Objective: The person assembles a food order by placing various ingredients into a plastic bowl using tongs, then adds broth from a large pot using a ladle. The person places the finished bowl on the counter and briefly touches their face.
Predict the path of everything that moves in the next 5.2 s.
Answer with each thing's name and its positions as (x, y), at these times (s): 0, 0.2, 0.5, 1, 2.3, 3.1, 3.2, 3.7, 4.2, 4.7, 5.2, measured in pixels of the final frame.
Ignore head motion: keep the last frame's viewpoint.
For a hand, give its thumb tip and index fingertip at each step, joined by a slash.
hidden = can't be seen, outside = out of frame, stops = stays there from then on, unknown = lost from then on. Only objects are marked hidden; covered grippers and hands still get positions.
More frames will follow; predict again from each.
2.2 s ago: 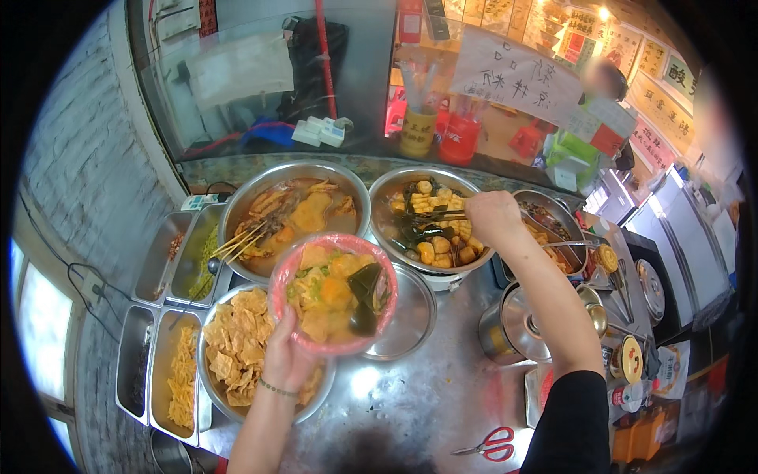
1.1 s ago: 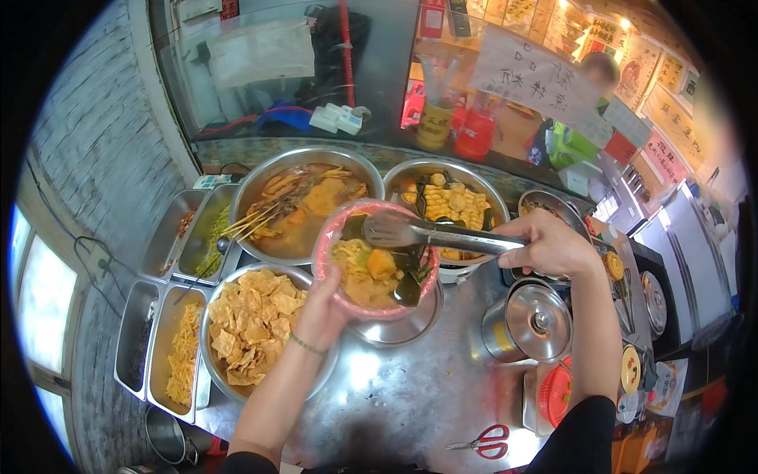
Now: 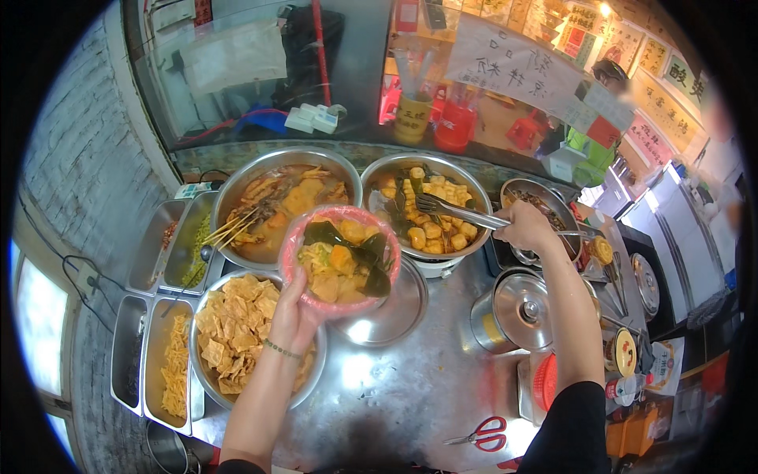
pink plastic bowl lined with a bag: (340, 260) (353, 254) (360, 253) (348, 253) (174, 377) outside outside outside outside outside (659, 442)
slotted metal tongs: (462, 212) (469, 200) (410, 247) (408, 252) (284, 336) (270, 348) (270, 348) (270, 348) hidden hidden hidden
dark green seaweed piece: hidden (421, 162) (334, 218) (321, 231) (155, 349) hidden hidden hidden hidden hidden hidden
left hand: (300, 266)/(321, 256) (313, 259)/(334, 249) (320, 256)/(341, 247) (308, 258)/(324, 248) (143, 391)/(166, 365) outside outside outside outside outside (662, 430)/(656, 429)
right hand: (502, 234)/(496, 222) (510, 235)/(504, 228) (476, 271)/(462, 256) (481, 279)/(469, 251) (315, 377)/(320, 336) outside outside outside outside outside (655, 450)/(654, 448)

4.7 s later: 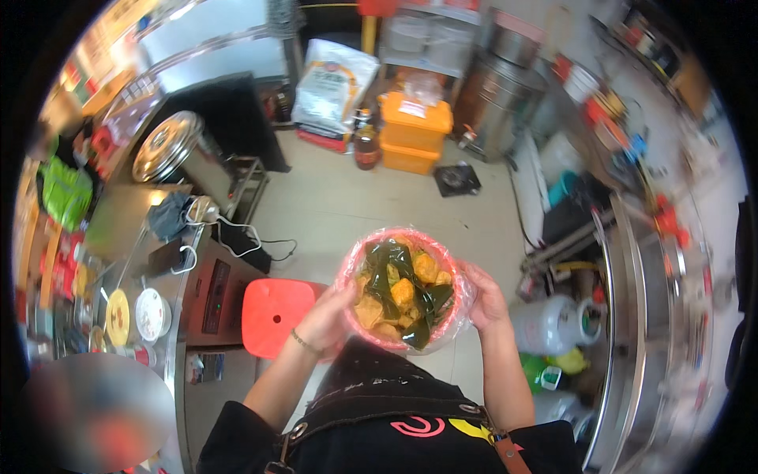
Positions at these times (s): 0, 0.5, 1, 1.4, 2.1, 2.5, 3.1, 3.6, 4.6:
pink plastic bowl lined with a bag: (402, 289) (337, 151) (262, 104) (188, 127) (123, 210) (113, 211) stops
large steel pot lid: (166, 146) (166, 146) (166, 146) (166, 146) (166, 146) (166, 146) (169, 153) (163, 128) (168, 108)
left hand: (352, 280)/(373, 270) (302, 152)/(318, 153) (229, 111)/(242, 111) (159, 157)/(166, 166) (102, 246)/(109, 253) (118, 245)/(127, 252) (145, 222)/(147, 231) (184, 196)/(185, 201) (161, 183)/(160, 190)
right hand: (468, 269)/(452, 263) (381, 141)/(377, 143) (294, 98)/(292, 97) (213, 120)/(212, 118) (143, 201)/(144, 199) (152, 171)/(153, 169) (176, 152)/(168, 155) (167, 126)/(162, 126) (162, 159)/(161, 165)

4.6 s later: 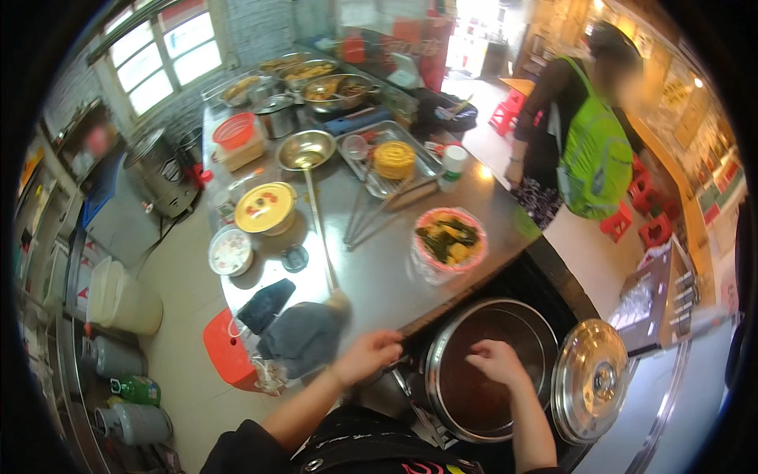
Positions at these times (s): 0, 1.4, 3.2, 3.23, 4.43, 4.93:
long-handled metal ladle: (317, 213) (367, 201) (494, 405) (494, 405) (526, 405) (508, 341)
dark grey cloth: (302, 337) (304, 326) stops
left hand: (396, 347)/(399, 337) (323, 359)/(325, 340) (325, 317)/(316, 316) (325, 317)/(316, 316) (330, 321)/(321, 320) (333, 324)/(324, 323)
right hand: (471, 357)/(475, 347) (379, 317)/(388, 319) (482, 418)/(481, 423) (482, 417)/(480, 421) (531, 469)/(518, 457) (533, 398)/(513, 389)

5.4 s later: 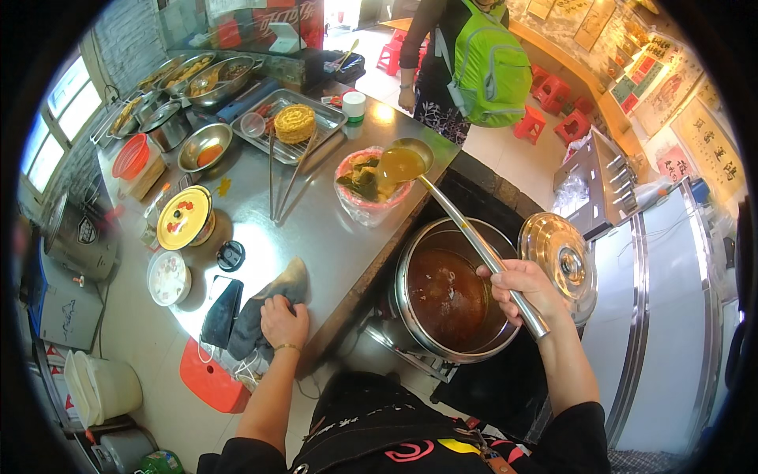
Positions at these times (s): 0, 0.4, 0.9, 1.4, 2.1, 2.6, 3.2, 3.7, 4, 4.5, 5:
long-handled metal ladle: (464, 228) (463, 221) (449, 221) (509, 306) (476, 319) (485, 331) (488, 336) (487, 335) (486, 334) (484, 331) (482, 328)
right hand: (496, 276)/(484, 276) (487, 274)/(481, 272) (480, 299)/(480, 287) (524, 362)/(521, 360) (481, 359)/(484, 361) (489, 356)/(492, 362) (491, 366)/(495, 371) (489, 365)/(493, 369) (488, 364)/(492, 367) (487, 361)/(489, 364) (484, 363)/(483, 365)

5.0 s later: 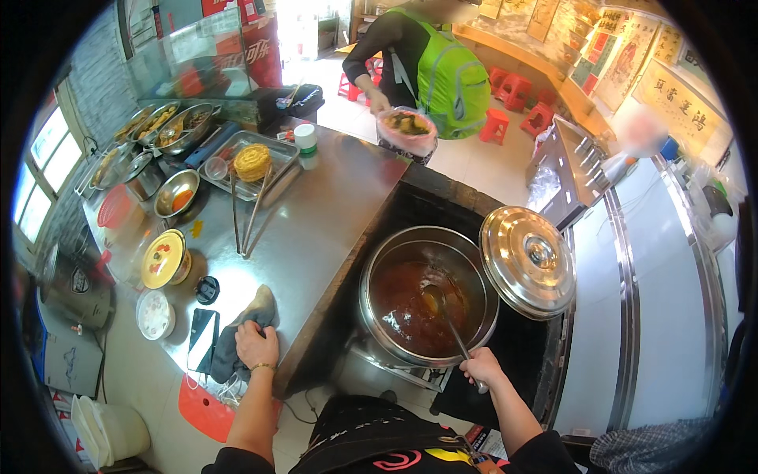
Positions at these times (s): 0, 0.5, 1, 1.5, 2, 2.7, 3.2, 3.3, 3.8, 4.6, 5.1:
long-handled metal ladle: (456, 332) (459, 333) (458, 329) (463, 338) (457, 342) (456, 346) (454, 347) (454, 346) (457, 340) (449, 276) (220, 217)
left hand: (265, 328)/(258, 330) (264, 326)/(256, 330) (266, 329)/(259, 332) (263, 326)/(256, 330) (260, 327)/(254, 331) (260, 327)/(253, 330) (258, 328)/(251, 330) (259, 327)/(252, 330) (259, 327)/(251, 330) (275, 323)/(266, 326) (280, 323)/(274, 325)
right hand: (464, 366)/(464, 368) (468, 367)/(468, 367) (482, 378)/(481, 373) (469, 383)/(471, 384) (461, 382)/(462, 383) (457, 382)/(458, 383) (454, 381)/(456, 383) (455, 381)/(457, 382) (459, 385)/(460, 384) (496, 372)/(486, 351) (252, 255)/(245, 244)

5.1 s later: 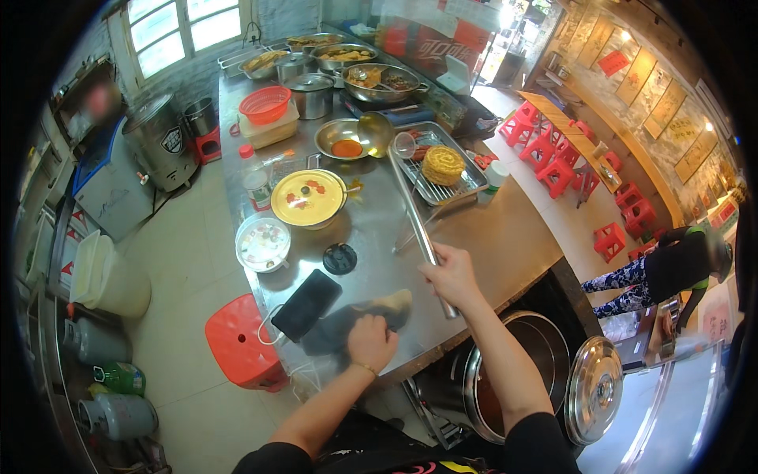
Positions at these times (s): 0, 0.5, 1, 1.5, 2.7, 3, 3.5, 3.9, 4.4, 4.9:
large steel pot lid: (596, 389) (596, 389) (596, 389) (591, 387) (521, 371) (527, 374) (519, 358) stops
long-handled metal ladle: (410, 207) (359, 193) (358, 216) stops
dark grey cloth: (353, 327) (351, 311) (365, 303) (369, 303) (365, 308) stops
clear round plastic lid: (262, 243) (262, 243) (262, 243) (262, 243) (262, 243) (262, 243) (263, 247) (259, 241) (218, 287) (224, 334)
left hand: (390, 331)/(383, 329) (387, 314)/(382, 304) (372, 329)/(373, 308) (344, 315)/(349, 300) (335, 323)/(336, 307) (250, 302)/(249, 296) (239, 250)/(235, 255) (233, 240)/(231, 243) (197, 304)/(198, 306) (211, 354)/(212, 355)
right hand: (425, 266)/(418, 248) (374, 248)/(381, 240) (409, 280)/(416, 274) (596, 380)/(601, 382) (527, 374)/(536, 366) (541, 365)/(547, 355) (478, 344)/(481, 331) (435, 337)/(438, 326) (293, 283)/(299, 260) (287, 245)/(289, 242)

